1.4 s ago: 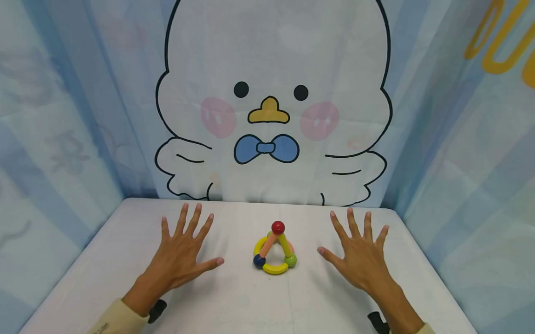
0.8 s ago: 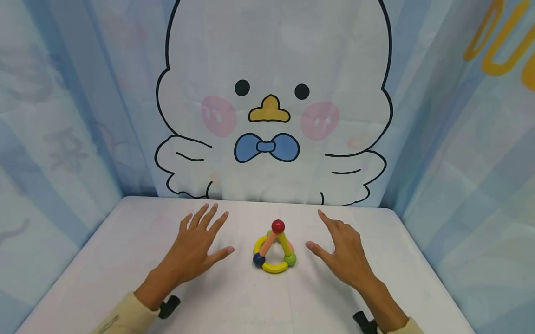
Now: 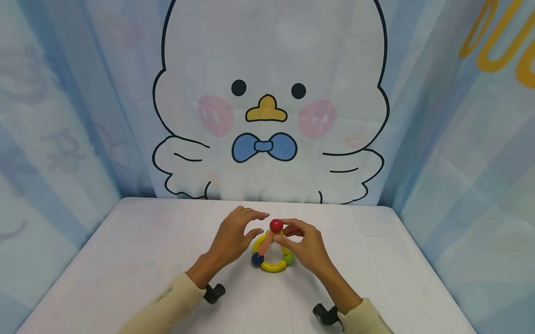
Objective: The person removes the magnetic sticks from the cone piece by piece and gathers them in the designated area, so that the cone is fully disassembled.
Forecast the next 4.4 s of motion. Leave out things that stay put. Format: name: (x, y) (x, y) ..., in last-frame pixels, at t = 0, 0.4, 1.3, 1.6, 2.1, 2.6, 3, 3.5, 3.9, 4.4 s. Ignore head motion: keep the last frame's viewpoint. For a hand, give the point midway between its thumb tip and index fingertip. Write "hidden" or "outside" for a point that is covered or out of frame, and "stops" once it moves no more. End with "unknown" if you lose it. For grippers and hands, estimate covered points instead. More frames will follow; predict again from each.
red magnetic ball: (276, 225) (275, 225) (263, 220) (246, 221) (221, 225) (199, 226) (193, 227) (189, 229) stops
left hand: (267, 223) (276, 224) (264, 220) (248, 221) (223, 226) (201, 226) (196, 227) (201, 222) (244, 228) (274, 231)

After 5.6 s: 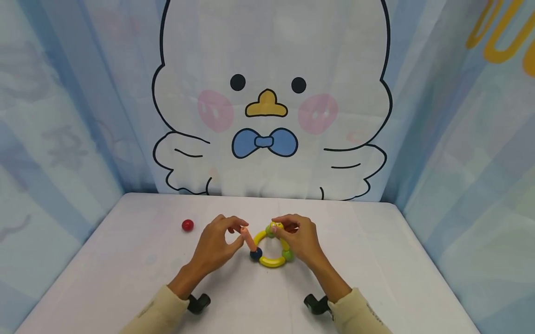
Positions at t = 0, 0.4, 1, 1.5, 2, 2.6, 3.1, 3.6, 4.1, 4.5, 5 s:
straight peach magnetic stick: (248, 239) (239, 244) (235, 253) stops
straight yellow magnetic stick: (273, 225) (273, 225) (273, 225) (273, 226) (274, 226) (273, 241) (273, 244) (272, 244) stops
straight yellow magnetic stick: (283, 238) (283, 238) (283, 238) (283, 239) (284, 239) (286, 238) (289, 238) (301, 241) (308, 249) (308, 254) (309, 257)
left hand: (249, 230) (233, 237) (225, 253) (247, 237) (274, 224) (274, 247) (276, 256) (276, 256) (276, 256) (276, 256) (265, 251)
right hand: (274, 224) (274, 224) (273, 225) (274, 224) (279, 225) (282, 226) (290, 227) (306, 233) (319, 247) (319, 255) (310, 250)

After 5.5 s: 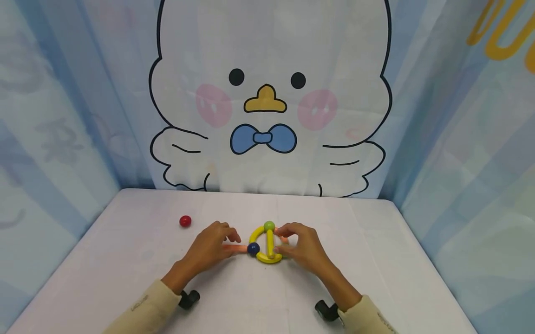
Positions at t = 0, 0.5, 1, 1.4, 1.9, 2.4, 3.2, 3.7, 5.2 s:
straight peach magnetic stick: (234, 249) (233, 249) (232, 248) (220, 246) (181, 240) (168, 236) stops
straight yellow magnetic stick: (270, 244) (270, 244) (270, 244) (270, 244) (270, 244) (270, 244) (270, 244) (270, 244) (255, 232)
left hand: (242, 247) (239, 249) (238, 247) (223, 244) (187, 239) (175, 236) (203, 232) (252, 241) (254, 234)
right hand: (276, 241) (253, 245) (252, 246) (252, 246) (252, 247) (252, 247) (258, 232) (271, 219) (270, 223)

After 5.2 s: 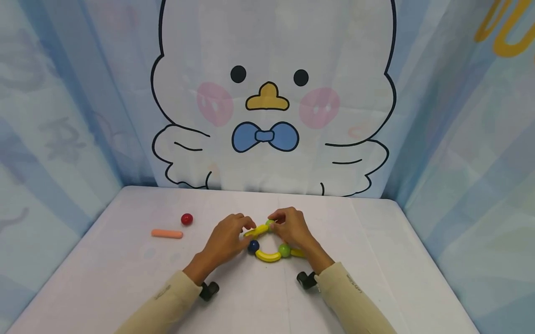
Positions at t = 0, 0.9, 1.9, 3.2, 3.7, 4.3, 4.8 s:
straight yellow magnetic stick: (257, 231) (231, 236) (180, 248) stops
left hand: (255, 233) (227, 236) (177, 248) (242, 239) (276, 247) (287, 251) (287, 249)
right hand: (271, 221) (271, 221) (271, 221) (283, 225) (294, 242) (296, 253) (305, 250)

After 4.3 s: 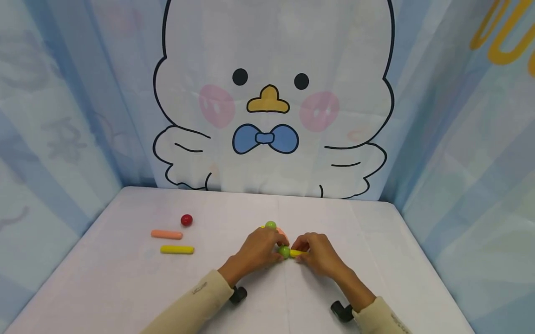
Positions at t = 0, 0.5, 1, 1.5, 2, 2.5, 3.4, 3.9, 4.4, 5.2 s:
straight yellow magnetic stick: (304, 254) (312, 252) (337, 239) (343, 237) stops
dark blue magnetic ball: (254, 246) (254, 246) (254, 246) (254, 246) (254, 246) (255, 245) (255, 245) (255, 245) (250, 243) (242, 236)
green magnetic ball: (284, 251) (284, 251) (284, 251) (285, 251) (285, 251) (285, 251) (286, 249) (287, 249) (289, 248) (293, 243)
curved yellow magnetic stick: (269, 258) (269, 258) (269, 258) (269, 258) (269, 258) (269, 258) (269, 259) (271, 261) (278, 265) (299, 267)
left hand: (286, 252) (287, 250) (287, 250) (288, 250) (271, 241) (260, 245) (262, 245) (262, 245) (257, 244) (250, 237)
right hand: (295, 254) (305, 251) (330, 238) (337, 236) (321, 232) (285, 247) (268, 258) (279, 244) (283, 247) (288, 245)

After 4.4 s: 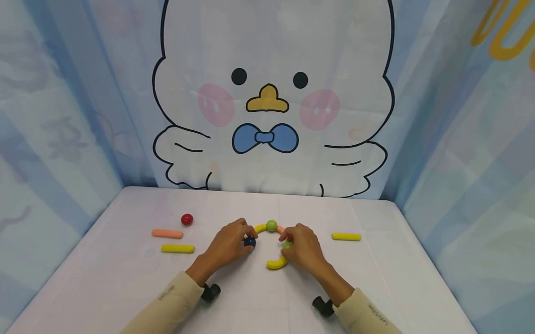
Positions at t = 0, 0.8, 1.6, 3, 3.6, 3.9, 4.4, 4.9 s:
dark blue magnetic ball: (250, 242) (242, 235) (242, 236) (244, 228) (256, 217) stops
green magnetic ball: (272, 225) (269, 227) hidden (272, 223) (283, 222) stops
curved yellow magnetic stick: (278, 264) (298, 266) (300, 261) (354, 250) (366, 256) stops
curved yellow magnetic stick: (258, 229) (255, 226) (253, 227) (258, 221) (270, 214) stops
left hand: (257, 243) (250, 236) (295, 244) (292, 247) (287, 248) stops
right hand: (282, 246) (288, 244) (298, 255) (351, 243) (363, 248) (361, 246) (323, 233) (291, 227)

